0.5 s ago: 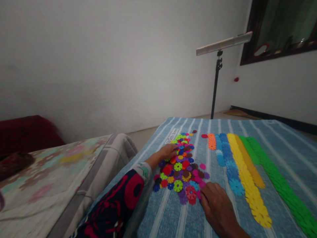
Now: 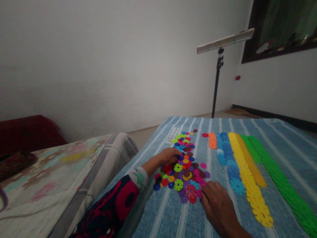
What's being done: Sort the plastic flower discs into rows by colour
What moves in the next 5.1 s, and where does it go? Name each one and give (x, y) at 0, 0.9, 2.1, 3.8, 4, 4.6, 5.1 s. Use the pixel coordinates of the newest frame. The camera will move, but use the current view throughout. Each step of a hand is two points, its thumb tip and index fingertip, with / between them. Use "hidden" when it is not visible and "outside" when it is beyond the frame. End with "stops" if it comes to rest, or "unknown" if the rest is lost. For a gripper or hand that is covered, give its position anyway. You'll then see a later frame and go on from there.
pink flower disc: (191, 192) (191, 192) hidden (193, 139) (199, 134) hidden hidden
pile of mixed-colour flower discs: (182, 168) (181, 168) (183, 162) (189, 162) stops
left hand: (175, 160)/(181, 159) (169, 151)/(171, 150) (195, 200)/(195, 194) (191, 140)/(194, 138) (200, 134)/(199, 131) unknown

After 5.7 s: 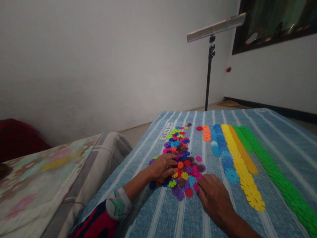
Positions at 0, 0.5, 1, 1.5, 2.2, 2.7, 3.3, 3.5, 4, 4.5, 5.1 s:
left hand: (176, 172)/(177, 170) (172, 175)/(174, 175) (178, 174)/(182, 171) (170, 180)/(173, 179) (182, 190)/(185, 188) (184, 193)/(185, 186) (191, 176)/(189, 172) (180, 159)/(183, 159) (172, 156)/(177, 155) (171, 156)/(176, 156) (169, 173)/(173, 173)

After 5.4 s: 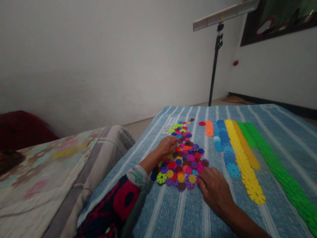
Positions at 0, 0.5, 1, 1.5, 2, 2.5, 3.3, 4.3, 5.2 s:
left hand: (176, 145)/(180, 145) (189, 146)/(188, 144) (187, 141)/(183, 140) (190, 144)/(187, 142) (191, 143)/(187, 139) (192, 140)/(188, 137) (179, 132)/(183, 131) (182, 140)/(186, 138) (184, 128)/(184, 127)

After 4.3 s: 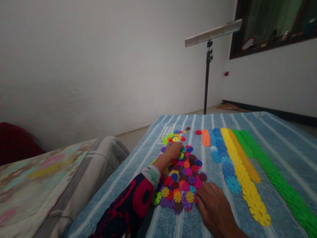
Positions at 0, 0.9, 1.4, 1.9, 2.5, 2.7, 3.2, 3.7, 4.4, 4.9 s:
left hand: (179, 151)/(183, 149) (181, 137)/(182, 136) (181, 137)/(181, 135) (183, 142)/(182, 143) (192, 163)/(194, 158) (191, 171)/(192, 163) (172, 167)/(175, 163) (154, 158)/(157, 157) (156, 156)/(158, 156) (156, 157)/(159, 157)
right hand: (200, 195)/(196, 199) (199, 196)/(194, 197) (200, 195)/(195, 197) (198, 194)/(196, 198) (200, 194)/(195, 197) (200, 195)/(196, 199) (201, 194)/(199, 199) (198, 200)/(196, 197) (177, 220)/(172, 205) (167, 220)/(162, 214)

